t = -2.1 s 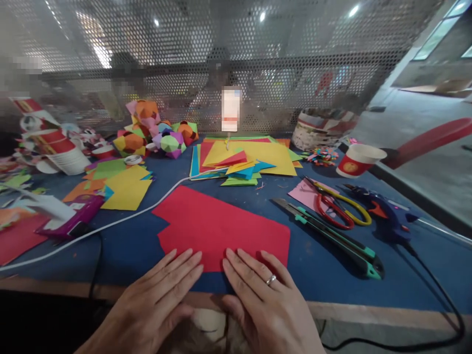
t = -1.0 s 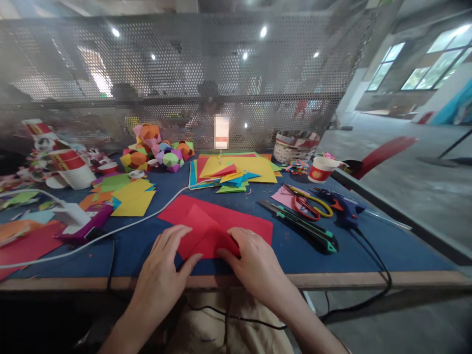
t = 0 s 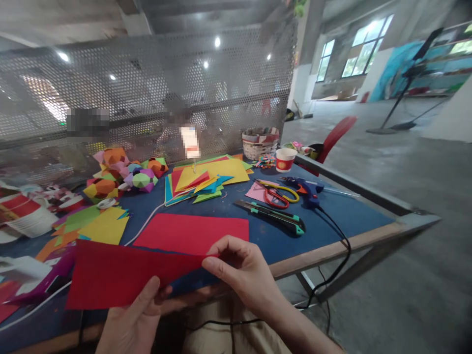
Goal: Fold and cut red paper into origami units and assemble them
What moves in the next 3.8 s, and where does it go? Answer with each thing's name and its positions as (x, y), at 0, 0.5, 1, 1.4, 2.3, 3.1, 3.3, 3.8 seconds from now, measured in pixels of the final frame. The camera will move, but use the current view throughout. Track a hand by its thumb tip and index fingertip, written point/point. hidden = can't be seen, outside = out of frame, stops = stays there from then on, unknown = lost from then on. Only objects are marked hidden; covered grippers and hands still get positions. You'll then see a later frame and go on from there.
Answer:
small red paper piece: (129, 275) (174, 270) (195, 263) (204, 262) (203, 283) (196, 246) (197, 245) (185, 261)
left hand: (160, 267)/(164, 247) (189, 282)/(185, 272) (179, 274)/(189, 262) (185, 272)/(196, 261) (168, 269)/(180, 265) (179, 270)/(181, 285) (180, 272)/(185, 290) (182, 273)/(191, 266)
right hand: (199, 260)/(209, 264) (199, 266)/(203, 276) (206, 261)/(211, 270) (202, 268)/(202, 269) (206, 258)/(201, 259) (204, 250)/(213, 261) (204, 252)/(217, 265) (203, 254)/(213, 229)

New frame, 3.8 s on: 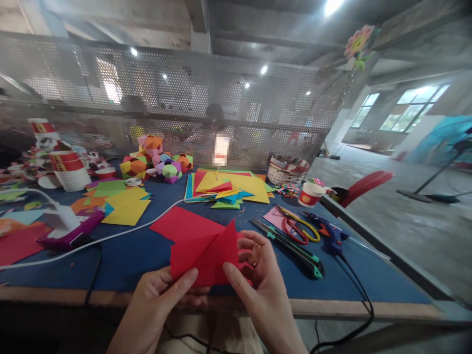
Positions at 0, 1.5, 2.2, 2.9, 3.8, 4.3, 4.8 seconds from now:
small red paper piece: (205, 261) (209, 267) (204, 261) (187, 257) (206, 268) (213, 272) (225, 262)
left hand: (202, 271)/(205, 267) (207, 274)/(208, 271) (199, 272)/(202, 262) (177, 268)/(173, 268) (212, 291)/(205, 307) (203, 297)/(189, 319) (204, 281)/(194, 303)
right hand: (226, 260)/(237, 239) (229, 250)/(232, 234) (211, 279)/(209, 278) (224, 273)/(229, 295) (209, 271)/(212, 299) (217, 280)/(231, 311) (229, 268)/(234, 295)

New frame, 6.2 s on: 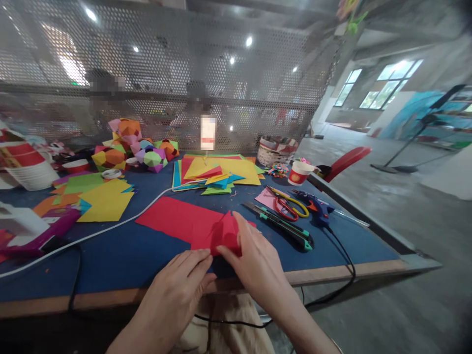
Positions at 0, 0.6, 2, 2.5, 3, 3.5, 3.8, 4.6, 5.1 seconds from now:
small red paper piece: (215, 234) (213, 234) (218, 237) (218, 238) (226, 234) (226, 229) (224, 227) (215, 232) (213, 227)
left hand: (210, 273)/(217, 260) (209, 272)/(216, 258) (212, 275)/(224, 257) (200, 266)/(209, 240) (231, 268)/(246, 230) (230, 249)/(240, 222) (228, 245)/(239, 221) (226, 219)/(224, 199) (224, 240)/(213, 211)
right hand: (224, 246)/(232, 214) (238, 246)/(244, 218) (246, 272)/(225, 258) (242, 271)/(226, 257) (240, 270)/(228, 256) (236, 264)/(229, 243) (216, 268)/(223, 245) (219, 267)/(220, 246) (288, 227)/(286, 216)

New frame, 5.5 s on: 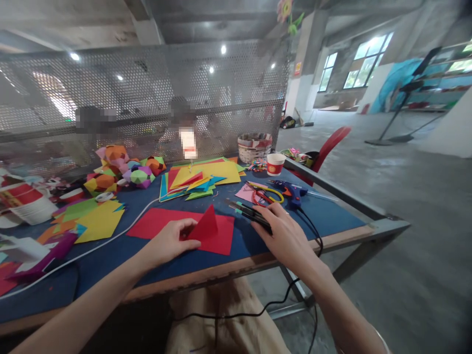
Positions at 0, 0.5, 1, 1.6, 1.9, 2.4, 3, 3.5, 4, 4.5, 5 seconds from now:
small red paper piece: (199, 229) (201, 230) (202, 235) (202, 238) (201, 239) (201, 238) (200, 238) (201, 238) (191, 237) (190, 241) (189, 242)
black and green utility knife: (254, 216) (255, 254) (253, 258) (248, 270) (246, 273) (239, 274) (233, 274) (233, 278) (230, 271) (225, 277) (220, 279)
left hand: (205, 243)/(205, 233) (202, 232)/(200, 224) (208, 233)/(226, 226) (211, 239)/(228, 228) (211, 239)/(228, 229) (211, 239)/(228, 229) (212, 240)/(227, 229) (212, 240)/(227, 229) (202, 234)/(208, 230) (201, 244)/(219, 238) (201, 243)/(219, 235)
right hand: (255, 222)/(252, 209) (263, 259)/(252, 243) (261, 266)/(249, 247) (253, 276)/(239, 255) (254, 281)/(238, 259) (246, 283)/(233, 260) (241, 284)/(228, 261) (239, 288)/(227, 263) (237, 279)/(226, 258) (231, 288)/(222, 263) (226, 290)/(217, 266)

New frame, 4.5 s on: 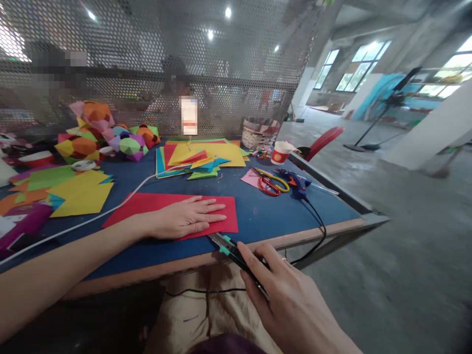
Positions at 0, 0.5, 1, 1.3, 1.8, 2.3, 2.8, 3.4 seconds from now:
black and green utility knife: (240, 260) (234, 262) (228, 266) (224, 265) (219, 267) (213, 268) (210, 278) (251, 191)
left hand: (211, 226)/(227, 220) (210, 225)/(227, 218) (210, 225)/(227, 218) (210, 225)/(227, 218) (210, 226)/(227, 219) (210, 225)/(227, 219) (209, 226)/(227, 220) (212, 228)/(197, 208)
right hand: (250, 271)/(237, 246) (245, 273)/(232, 249) (240, 278)/(229, 251) (236, 277)/(225, 252) (229, 277)/(218, 251) (223, 276)/(211, 252) (226, 290)/(208, 262) (254, 196)/(254, 182)

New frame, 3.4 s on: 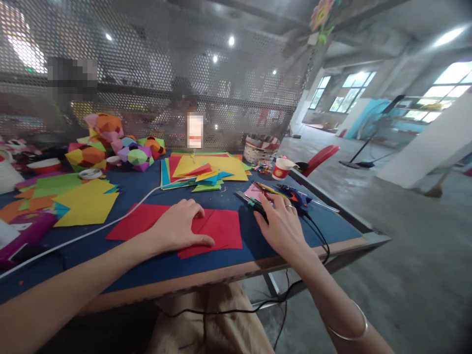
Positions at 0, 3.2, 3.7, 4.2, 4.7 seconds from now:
small red paper piece: (198, 236) (88, 184) (82, 199) stops
long red paper sheet: (159, 216) (159, 216) (191, 230) (181, 227) (201, 239)
black and green utility knife: (255, 206) (273, 213) stops
left hand: (216, 243)/(201, 221) (90, 158)/(79, 150) (180, 183)/(178, 179) (210, 245)/(221, 217) (202, 262)/(223, 247)
right hand: (257, 211)/(257, 197) (203, 214)/(208, 207) (210, 223)/(210, 209) (210, 201)/(210, 199) (244, 264)/(225, 249)

